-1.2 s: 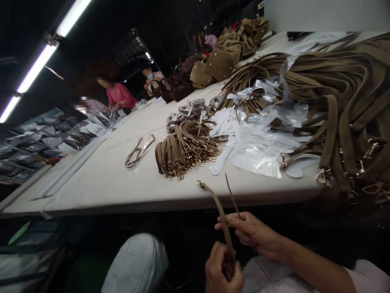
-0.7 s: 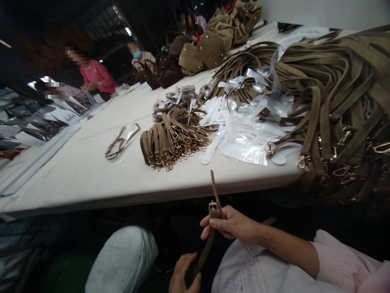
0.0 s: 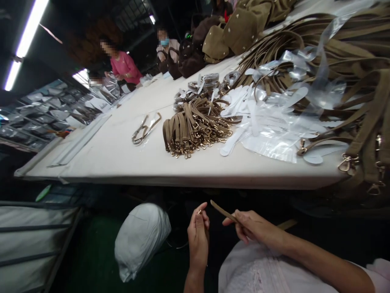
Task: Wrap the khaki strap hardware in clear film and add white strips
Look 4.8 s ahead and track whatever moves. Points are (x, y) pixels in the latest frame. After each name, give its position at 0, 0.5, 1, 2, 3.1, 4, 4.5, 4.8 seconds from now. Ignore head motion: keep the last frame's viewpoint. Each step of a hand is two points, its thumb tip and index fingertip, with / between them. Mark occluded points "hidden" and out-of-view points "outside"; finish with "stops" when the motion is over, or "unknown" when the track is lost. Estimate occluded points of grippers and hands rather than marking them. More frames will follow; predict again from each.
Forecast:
short khaki strap with gold buckle: (200, 214) (200, 222) (213, 218) (212, 222) (219, 225) (232, 222) (234, 223) (233, 219)
long khaki strap with punched holes: (227, 214) (221, 217) (223, 220) (221, 218) (210, 222) (245, 203) (245, 205) (245, 209)
left hand: (199, 213)/(205, 205) (193, 216)/(194, 205) (213, 218)/(213, 210) (207, 219)/(208, 212) (216, 223)/(217, 215) (235, 221)/(235, 209) (233, 218)/(234, 214) (233, 217)/(233, 213)
right hand: (232, 213)/(226, 229) (230, 213)/(236, 222) (229, 215)/(234, 226) (236, 229)/(230, 225) (245, 220)/(235, 206) (237, 208)/(238, 218) (238, 211)/(238, 221) (239, 215)/(239, 225)

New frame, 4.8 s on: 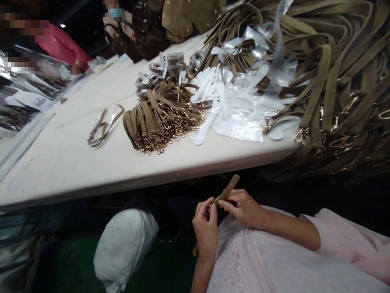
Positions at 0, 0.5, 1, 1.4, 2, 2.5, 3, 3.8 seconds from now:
short khaki strap with gold buckle: (214, 206) (219, 201) (218, 212) (224, 216) (227, 215) (230, 215) (228, 217) (200, 253)
long khaki strap with punched holes: (224, 193) (227, 199) (211, 217) (218, 220) (227, 242) (230, 221) (231, 220) (225, 228)
left hand: (214, 204)/(214, 199) (216, 201)/(217, 196) (213, 208)/(217, 205) (220, 212)/(225, 211) (230, 223)/(232, 218) (231, 225)/(232, 217) (231, 225)/(231, 217) (233, 228)/(236, 220)
right hand: (218, 201)/(219, 210) (221, 207)/(219, 212) (230, 198)/(220, 192) (237, 201)/(240, 204) (231, 240)/(222, 239) (233, 215)/(248, 217) (234, 213)/(247, 216) (225, 223)/(234, 226)

